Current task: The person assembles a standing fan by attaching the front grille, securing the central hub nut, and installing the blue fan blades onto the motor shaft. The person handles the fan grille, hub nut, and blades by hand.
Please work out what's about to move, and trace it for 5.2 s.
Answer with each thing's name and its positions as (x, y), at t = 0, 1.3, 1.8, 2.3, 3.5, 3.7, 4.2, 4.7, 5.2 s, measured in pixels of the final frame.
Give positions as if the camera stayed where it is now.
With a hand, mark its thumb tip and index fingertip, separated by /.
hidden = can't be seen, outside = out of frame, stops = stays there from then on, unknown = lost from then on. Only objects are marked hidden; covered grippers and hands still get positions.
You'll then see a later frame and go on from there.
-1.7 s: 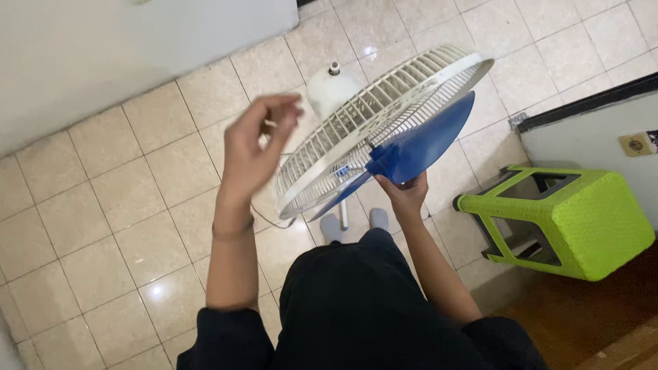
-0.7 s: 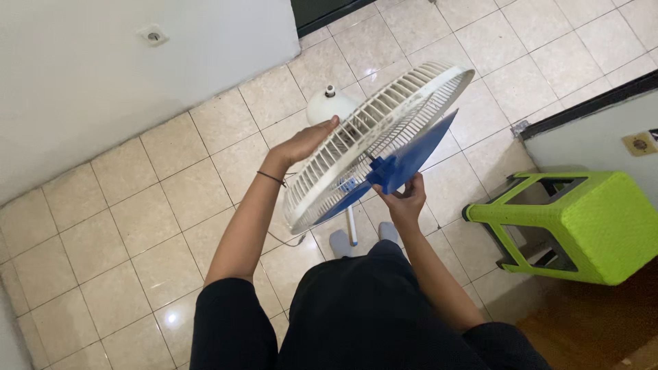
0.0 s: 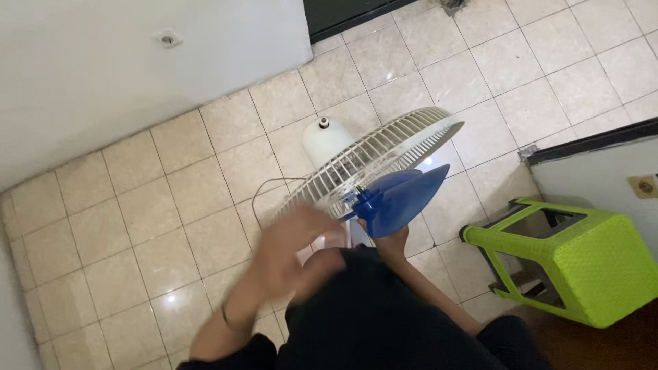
blue fan blades: (370, 203) (381, 209) (385, 207) (383, 213) (374, 228) (372, 229) (376, 229) (380, 238) (389, 251)
left hand: (342, 258)/(341, 233) (359, 207)/(359, 203) (380, 236)/(378, 217) (350, 216)/(355, 212) unknown
right hand: (358, 219)/(378, 199) (373, 223)/(395, 205) (384, 220)/(397, 206) (378, 227)/(401, 201) (376, 240)/(383, 225) (376, 243)/(389, 229) (362, 253)/(373, 240) (373, 271)/(383, 258) (381, 272)/(390, 263)

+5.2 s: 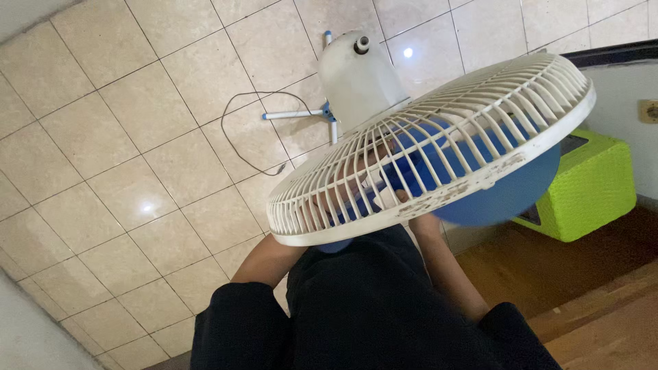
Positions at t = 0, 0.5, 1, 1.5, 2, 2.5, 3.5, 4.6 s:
blue fan blades: (409, 173) (403, 171) (404, 163) (397, 144) (390, 127) (385, 107) (367, 94) (341, 60)
white standing fan with rear grille: hidden hidden hidden (433, 119) (433, 119) (433, 119) (433, 119) (355, 65)
right hand: (400, 195)/(409, 186) (408, 186)/(417, 178) (406, 178)/(420, 161) (397, 159)/(414, 138) (385, 145)/(413, 125) (377, 126)/(413, 104) (477, 30)/(486, 27) outside

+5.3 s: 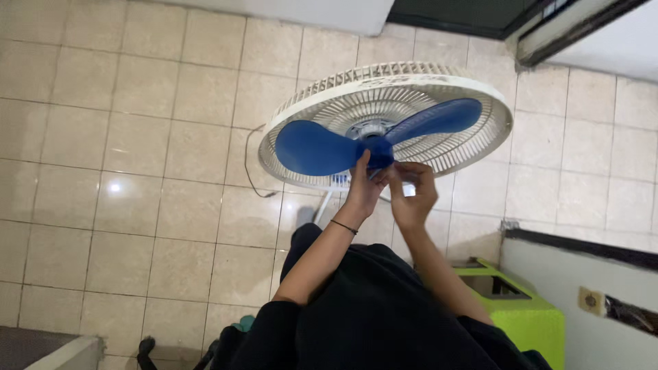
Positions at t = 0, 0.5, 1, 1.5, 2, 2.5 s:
blue fan blades: (374, 153) (384, 184) (374, 222) (369, 244) (372, 254) (380, 232)
left hand: (366, 152)/(373, 150) (378, 195)/(371, 185) (356, 238)/(361, 237) (355, 258)/(359, 253) (346, 266)/(351, 259) (345, 264)/(352, 252)
right hand: (387, 169)/(401, 161) (379, 190)/(403, 184) (357, 228)/(379, 229) (345, 258)/(368, 253) (344, 265)/(365, 260) (363, 241)/(384, 238)

